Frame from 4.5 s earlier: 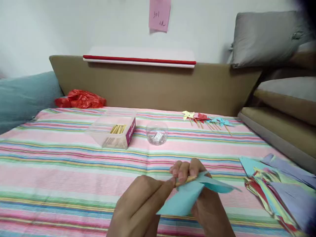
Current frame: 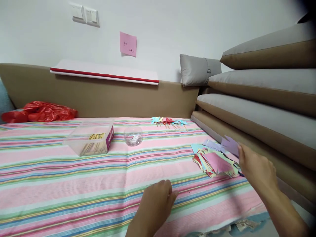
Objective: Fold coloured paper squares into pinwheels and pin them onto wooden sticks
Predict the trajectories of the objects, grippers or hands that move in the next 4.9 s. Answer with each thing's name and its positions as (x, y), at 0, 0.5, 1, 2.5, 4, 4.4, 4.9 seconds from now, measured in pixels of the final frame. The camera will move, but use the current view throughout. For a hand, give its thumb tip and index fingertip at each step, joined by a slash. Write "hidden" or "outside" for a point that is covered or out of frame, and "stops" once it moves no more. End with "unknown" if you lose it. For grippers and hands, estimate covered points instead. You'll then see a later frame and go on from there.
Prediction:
lavender paper square: (231, 145) (148, 158) (146, 168) (144, 162) (149, 166) (146, 167) (145, 167)
left hand: (175, 189)/(174, 197) (142, 157)/(146, 152) (145, 168)/(145, 166) (147, 170)/(146, 163) (150, 169)/(153, 173) (146, 169)/(147, 180) (145, 169)/(147, 178)
right hand: (236, 148)/(234, 146) (162, 150)/(153, 154) (159, 160)/(152, 161) (149, 170)/(150, 177) (152, 165)/(149, 162) (153, 164)/(148, 163) (149, 168)/(148, 166)

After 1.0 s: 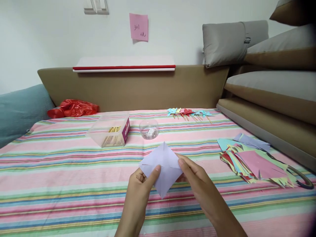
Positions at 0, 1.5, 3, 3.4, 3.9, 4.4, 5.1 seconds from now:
lavender paper square: (162, 167) (159, 161) (167, 166) (163, 166) (162, 167) (163, 168) (149, 164)
left hand: (161, 165)/(162, 162) (164, 168)/(163, 159) (167, 167)/(172, 171) (163, 167)/(164, 179) (162, 166)/(164, 177) (164, 167)/(164, 177) (151, 163)/(151, 171)
right hand: (178, 157)/(169, 157) (167, 169)/(168, 176) (170, 162)/(166, 158) (171, 162)/(165, 159) (166, 166)/(165, 162) (167, 166)/(164, 166) (166, 185)/(161, 183)

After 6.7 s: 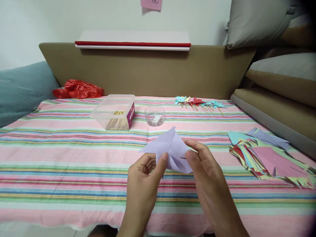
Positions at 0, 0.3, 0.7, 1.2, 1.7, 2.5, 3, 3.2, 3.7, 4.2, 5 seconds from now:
lavender paper square: (169, 151) (176, 158) (180, 156) (176, 150) (161, 148) (163, 152) (169, 152) (170, 151) (171, 152) (168, 150) (178, 169)
left hand: (169, 154)/(165, 168) (172, 159)/(170, 172) (175, 160)/(174, 160) (175, 155)/(176, 160) (156, 148)/(158, 154) (161, 150)/(159, 163) (169, 154)/(166, 168) (169, 154)/(169, 166) (172, 154)/(169, 166) (165, 153)/(160, 169) (177, 168)/(173, 179)
right hand: (184, 152)/(184, 143) (179, 160)/(173, 153) (180, 158)/(175, 153) (176, 153)/(171, 150) (186, 153)/(181, 148) (174, 165)/(171, 167) (175, 157)/(177, 163) (176, 158)/(178, 164) (175, 158)/(178, 164) (173, 159)/(173, 166) (178, 167)/(177, 174)

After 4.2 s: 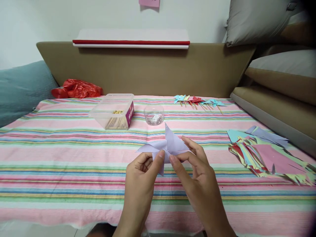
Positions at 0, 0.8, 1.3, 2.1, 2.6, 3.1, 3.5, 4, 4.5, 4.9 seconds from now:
lavender paper square: (166, 148) (177, 168) (181, 151) (156, 149) (159, 151) (165, 151) (167, 150) (166, 152) (168, 156) (161, 157)
left hand: (164, 152)/(159, 168) (175, 167)/(171, 177) (171, 156)/(174, 152) (153, 146)/(155, 153) (158, 147)/(157, 157) (165, 152)/(164, 164) (167, 153)/(165, 166) (167, 153)/(163, 168) (169, 157)/(165, 168) (161, 159)/(157, 169)
right hand: (172, 158)/(172, 165) (177, 166)/(176, 172) (184, 152)/(179, 149) (186, 156)/(186, 143) (170, 167)/(166, 168) (173, 155)/(173, 160) (173, 156)/(174, 162) (174, 157)/(181, 152) (171, 159)/(168, 158) (162, 159)/(160, 158)

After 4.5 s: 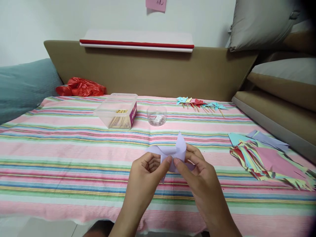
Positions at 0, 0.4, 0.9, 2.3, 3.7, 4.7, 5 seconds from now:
lavender paper square: (172, 155) (165, 156) (158, 157) (112, 144) (108, 147) (148, 145) (143, 146)
left hand: (174, 157)/(168, 167) (166, 158)/(161, 168) (159, 161)/(158, 174) (113, 144)/(118, 159) (109, 147)/(112, 163) (153, 147)/(152, 157) (148, 148)/(146, 156)
right hand: (175, 158)/(172, 157) (167, 158)/(164, 157) (159, 159)/(157, 160) (152, 113)/(153, 111) (184, 135)/(183, 137) (196, 147)/(195, 149) (202, 154)/(199, 155)

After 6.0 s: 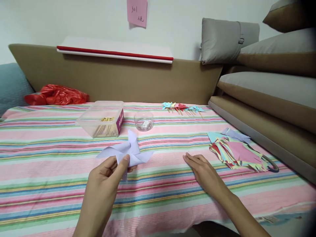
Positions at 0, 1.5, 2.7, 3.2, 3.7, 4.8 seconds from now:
lavender paper square: (127, 153) (159, 161) (158, 163) (159, 163) (162, 161) (166, 186)
left hand: (130, 156)/(128, 169) (158, 168)/(149, 187) (160, 171)/(166, 170) (159, 172)/(163, 177) (160, 171)/(158, 185) (150, 181)/(163, 172)
right hand: (191, 164)/(181, 159) (168, 167)/(164, 169) (167, 170)/(165, 174) (167, 168)/(164, 170) (168, 164)/(173, 150) (173, 179)/(166, 180)

